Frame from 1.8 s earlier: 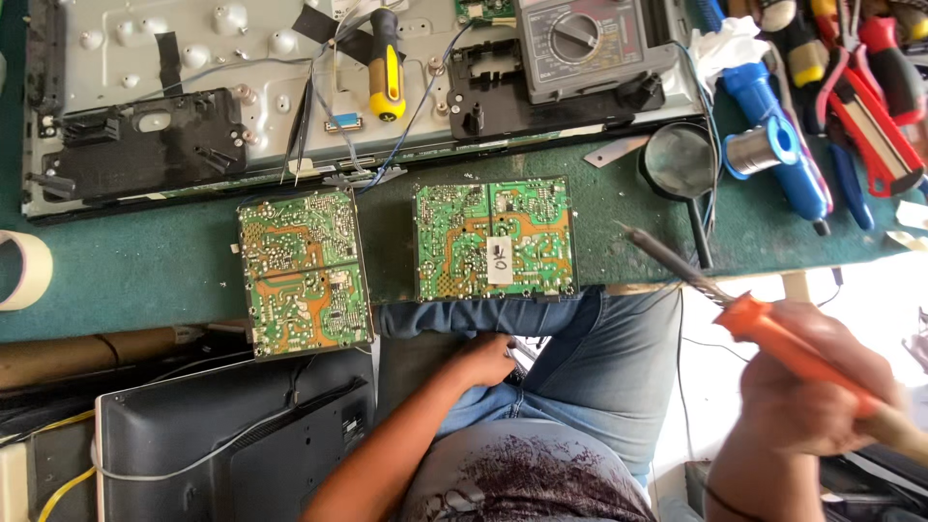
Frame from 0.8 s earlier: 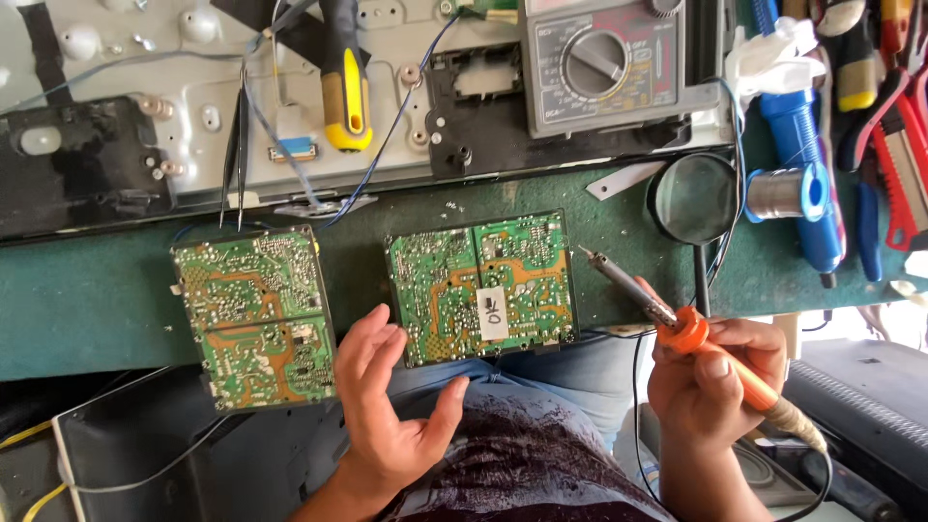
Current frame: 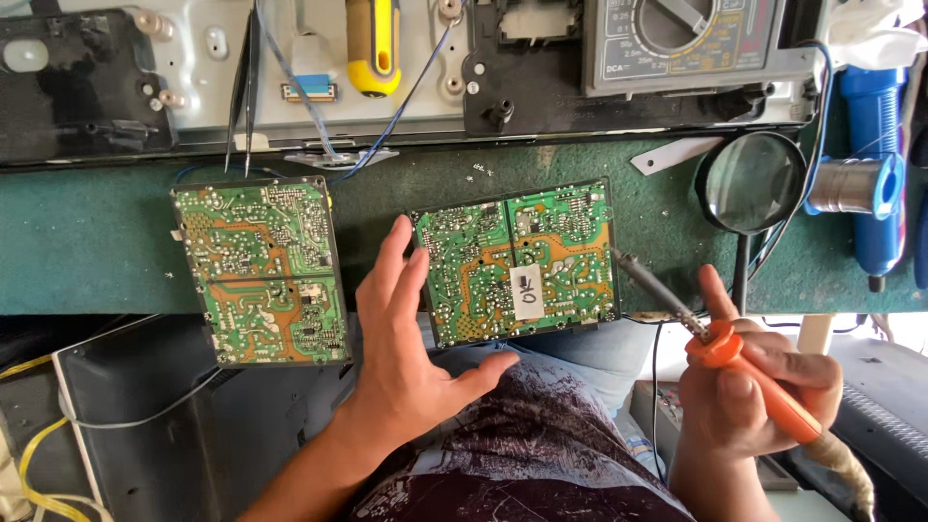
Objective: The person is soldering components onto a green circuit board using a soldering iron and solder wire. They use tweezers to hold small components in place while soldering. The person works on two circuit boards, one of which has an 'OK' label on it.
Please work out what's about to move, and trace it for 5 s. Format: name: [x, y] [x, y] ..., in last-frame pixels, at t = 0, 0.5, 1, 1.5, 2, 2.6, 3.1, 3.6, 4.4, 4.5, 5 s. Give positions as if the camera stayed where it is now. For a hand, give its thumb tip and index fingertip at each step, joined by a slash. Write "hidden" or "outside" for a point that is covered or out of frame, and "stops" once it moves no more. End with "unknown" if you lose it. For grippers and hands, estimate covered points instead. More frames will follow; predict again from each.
orange-handled soldering iron: [721, 349] [712, 341] [699, 338] [696, 337] [698, 337] [735, 359] [855, 443] [811, 410] [809, 427] [812, 430] [787, 393]
green circuit board with OK label: [516, 264] [527, 263] [529, 260] [528, 257] [528, 257] [527, 257] [537, 271] [540, 297] [540, 297] [540, 297] [554, 285]
left hand: [513, 352]/[426, 258] [514, 344]/[427, 253] [519, 337]/[436, 240] [517, 338]/[437, 240] [518, 338]/[436, 241] [517, 335]/[432, 241] [518, 346]/[438, 245] [577, 419]/[589, 371] [677, 289]/[744, 216] [672, 296]/[763, 239] [538, 365]/[507, 297]
right hand: [740, 377]/[756, 364] [730, 365]/[743, 357] [724, 361]/[731, 352] [718, 355]/[727, 352] [721, 357]/[727, 349] [767, 388]/[778, 380] [862, 474]/[821, 469] [805, 436]/[841, 436] [789, 438]/[801, 461] [788, 449]/[799, 464] [790, 422]/[829, 421]

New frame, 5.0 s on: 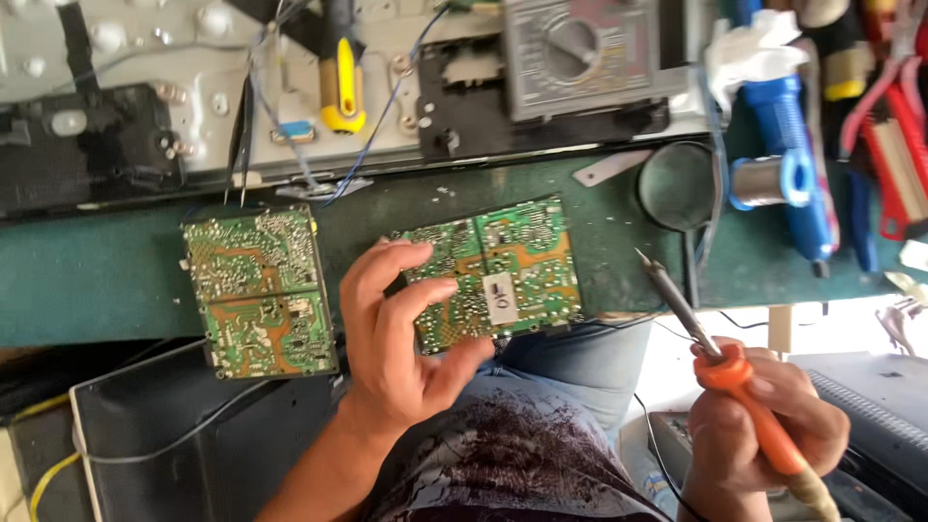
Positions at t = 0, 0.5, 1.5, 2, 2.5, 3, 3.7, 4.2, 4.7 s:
orange-handled soldering iron: [725, 371] [640, 333] [645, 330] [780, 394] [744, 409] [739, 405] [743, 395] [655, 350] [625, 325]
green circuit board with OK label: [487, 276] [482, 261] [477, 260] [490, 275] [490, 275] [490, 275] [490, 275] [488, 270] [485, 268]
left hand: [479, 346]/[448, 288] [490, 341]/[419, 248] [489, 336]/[422, 247] [495, 385]/[418, 250] [598, 337]/[677, 293] [543, 311]/[572, 247] [535, 267]/[567, 221] [508, 359]/[431, 253] [493, 334]/[424, 249]
right hand: [729, 398]/[765, 394] [644, 357]/[661, 341] [651, 352]/[677, 342] [780, 410]/[802, 404] [717, 424]/[749, 434] [716, 420]/[751, 431] [713, 417]/[757, 420] [657, 370]/[692, 365] [633, 345]/[652, 335]

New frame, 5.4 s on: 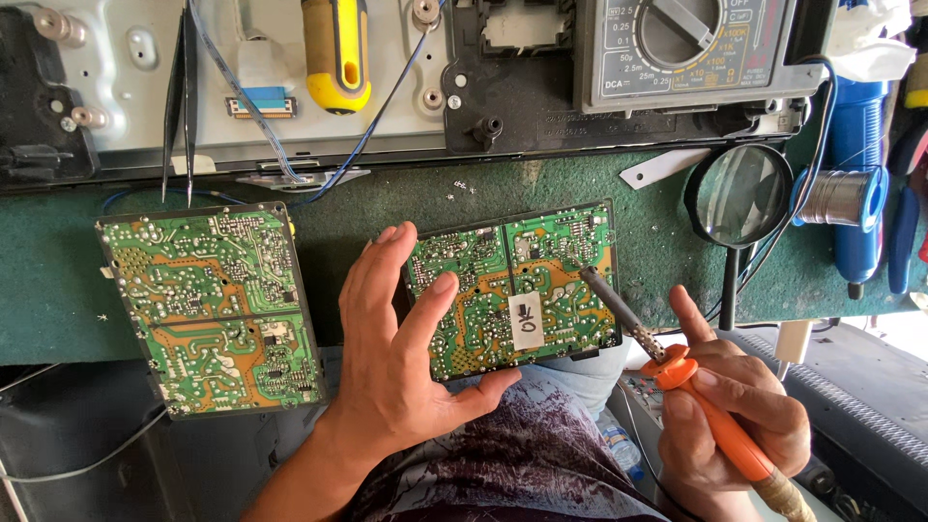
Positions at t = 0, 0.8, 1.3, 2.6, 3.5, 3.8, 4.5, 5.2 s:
right hand: [686, 395]/[708, 390] [685, 392]/[706, 386] [684, 393]/[707, 387] [684, 394]/[698, 379] [684, 390]/[692, 371] [686, 388]/[696, 372] [691, 391]/[701, 372] [692, 389]/[703, 378]

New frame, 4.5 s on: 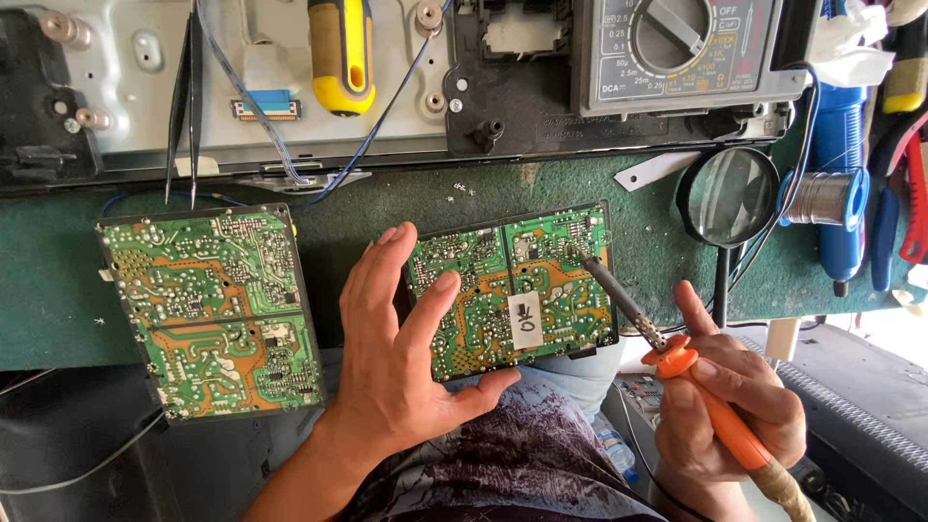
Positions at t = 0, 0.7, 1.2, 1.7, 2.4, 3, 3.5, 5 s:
right hand: [687, 385]/[696, 367] [687, 384]/[697, 372] [689, 386]/[696, 369] [686, 388]/[701, 378] [686, 393]/[702, 381] [690, 393]/[705, 381] [692, 393]/[705, 382] [694, 396]/[711, 392]

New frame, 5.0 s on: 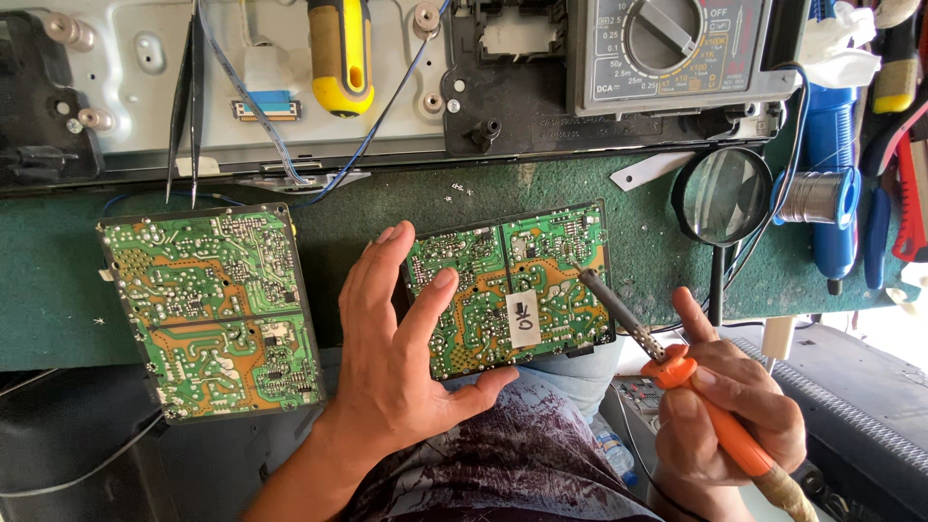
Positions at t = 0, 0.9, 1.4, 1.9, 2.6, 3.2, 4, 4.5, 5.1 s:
orange-handled soldering iron: [676, 371] [669, 364] [667, 366] [755, 385] [713, 376] [680, 361] [686, 359] [685, 362] [763, 392]
right hand: [690, 391]/[706, 387] [683, 388]/[696, 379] [686, 388]/[696, 379] [802, 406]/[774, 402] [738, 402]/[748, 389] [694, 381]/[710, 374] [702, 381]/[719, 373] [699, 380]/[710, 371] [794, 421]/[797, 407]

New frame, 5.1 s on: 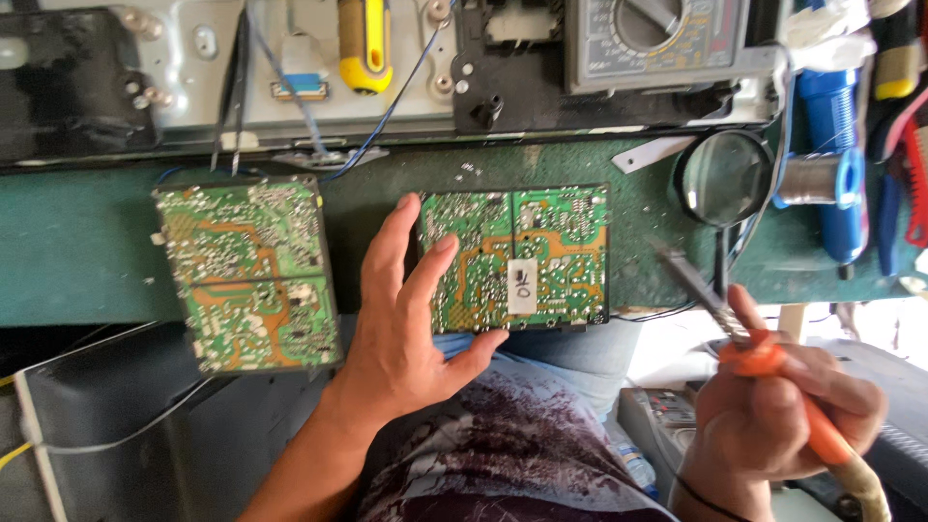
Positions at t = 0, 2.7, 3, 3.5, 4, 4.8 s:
orange-handled soldering iron: [754, 358] [826, 425] [821, 408] [744, 328] [738, 328] [735, 326]
black tweezers: [233, 93] [242, 71] [159, 67] [467, 312] [479, 307] [484, 303]
left hand: [502, 332]/[449, 247] [271, 99]/[235, 115] [160, 130]/[155, 119] [481, 317]/[488, 293] [492, 309]/[502, 282] [494, 306]/[506, 282]
right hand: [783, 384]/[788, 373] [825, 390]/[792, 432] [859, 467]/[852, 424] [793, 379]/[783, 343] [786, 372]/[771, 334] [781, 373]/[770, 334]

